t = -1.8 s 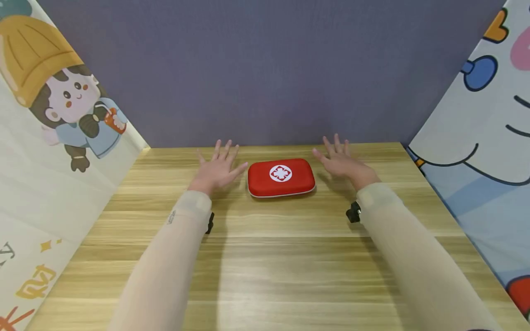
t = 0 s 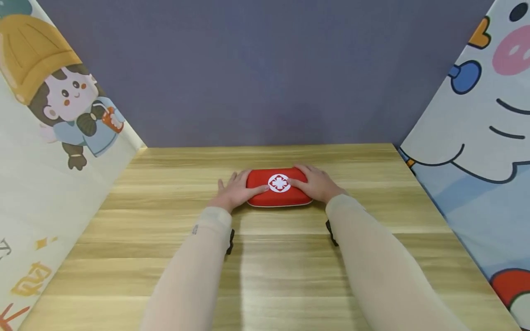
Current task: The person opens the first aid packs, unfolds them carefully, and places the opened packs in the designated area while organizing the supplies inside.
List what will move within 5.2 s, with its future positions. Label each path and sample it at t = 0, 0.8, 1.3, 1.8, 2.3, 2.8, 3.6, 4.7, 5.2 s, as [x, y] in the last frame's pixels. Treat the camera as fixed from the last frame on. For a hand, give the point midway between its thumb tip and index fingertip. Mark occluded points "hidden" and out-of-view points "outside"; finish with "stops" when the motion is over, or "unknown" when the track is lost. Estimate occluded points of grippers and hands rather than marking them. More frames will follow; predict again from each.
red zippered first aid case: [279, 187] [282, 194] [286, 204] [289, 210] stops
right hand: [293, 173] [297, 180] [301, 189] [297, 196] [290, 209] stops

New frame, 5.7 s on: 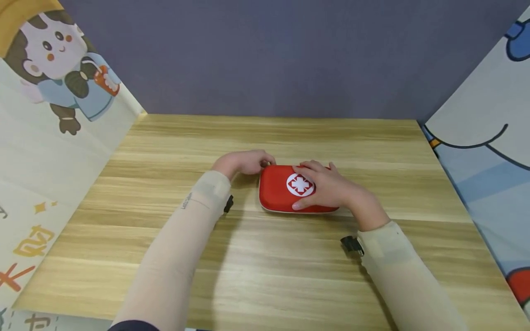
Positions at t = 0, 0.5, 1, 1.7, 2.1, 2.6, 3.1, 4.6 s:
red zippered first aid case: [299, 189] [299, 189] [295, 184] [295, 176] [294, 175] [289, 177] [285, 176] [282, 174]
left hand: [268, 170] [266, 171] [258, 171] [252, 190] [251, 197] [253, 201] [259, 197] [254, 193]

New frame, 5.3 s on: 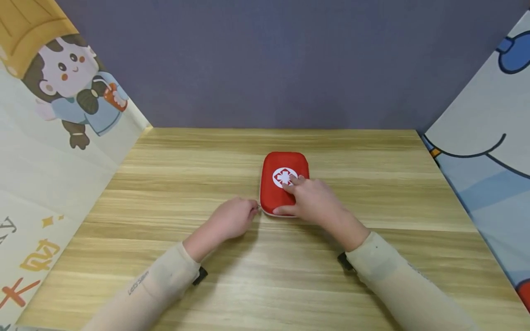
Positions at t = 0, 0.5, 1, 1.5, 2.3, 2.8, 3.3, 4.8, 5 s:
left hand: [257, 217] [260, 220] [248, 206] [247, 197] [249, 211] [256, 218] [263, 220] [267, 181] [267, 186]
right hand: [280, 201] [278, 198] [288, 203] [280, 196] [278, 195] [278, 195] [279, 196] [314, 195] [313, 194]

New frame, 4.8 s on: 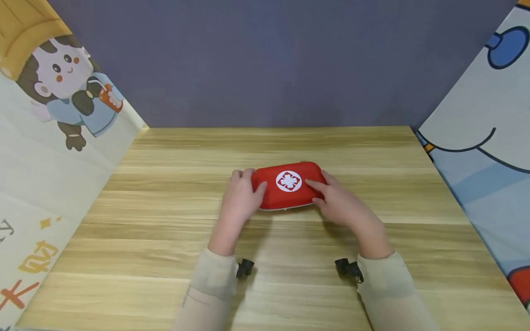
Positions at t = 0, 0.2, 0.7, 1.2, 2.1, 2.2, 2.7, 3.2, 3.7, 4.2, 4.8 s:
red zippered first aid case: [288, 186] [288, 186] [291, 177] [293, 173] [293, 174] [293, 174] [294, 174] [293, 173] [294, 172] [296, 173] [290, 180]
flat white and teal dressing packet: hidden hidden hidden hidden [287, 188] [286, 186] [282, 179] [281, 178] [280, 180] [271, 176] [258, 171]
clear packet of cotton swabs: hidden hidden hidden hidden hidden hidden hidden hidden [298, 155] [313, 146] [325, 174]
left hand: [264, 179] [264, 184] [271, 174] [272, 168] [272, 161] [271, 158] [265, 170] [268, 181] [264, 181] [252, 174] [240, 174]
right hand: [311, 192] [310, 190] [313, 185] [313, 181] [319, 174] [321, 173] [323, 161] [320, 152] [320, 151] [329, 151] [337, 185]

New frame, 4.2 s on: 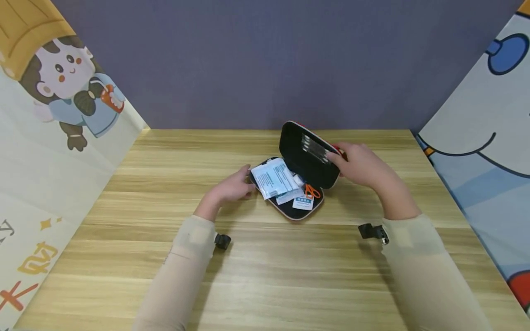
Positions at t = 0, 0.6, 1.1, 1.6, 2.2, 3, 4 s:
red zippered first aid case: [298, 176] [291, 182] [289, 185] stops
flat white and teal dressing packet: [273, 178] [260, 173] stops
clear packet of cotton swabs: [316, 149] [327, 177] [323, 188] [321, 188] [321, 191] [308, 182] [304, 190]
left hand: [253, 175] [242, 176] [245, 187] [250, 194] stops
right hand: [331, 154] [338, 188] [333, 196] [332, 193] [323, 191] [314, 187] [290, 180]

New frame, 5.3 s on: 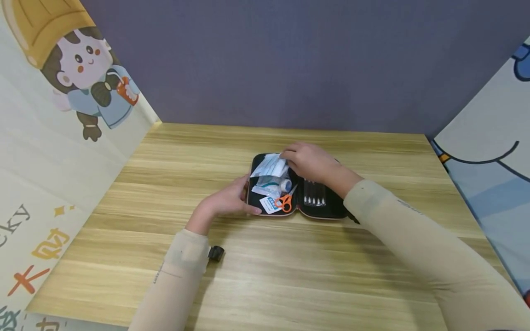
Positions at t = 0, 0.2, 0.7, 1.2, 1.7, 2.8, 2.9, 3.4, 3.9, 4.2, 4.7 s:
flat white and teal dressing packet: [270, 166] [268, 157] [299, 138] [333, 153] [351, 174] [339, 183] [336, 183] [329, 181] [324, 180] stops
right hand: [285, 160] [287, 154] [319, 130] [353, 146] [356, 161] [344, 170] [341, 168] [340, 176] [335, 184] stops

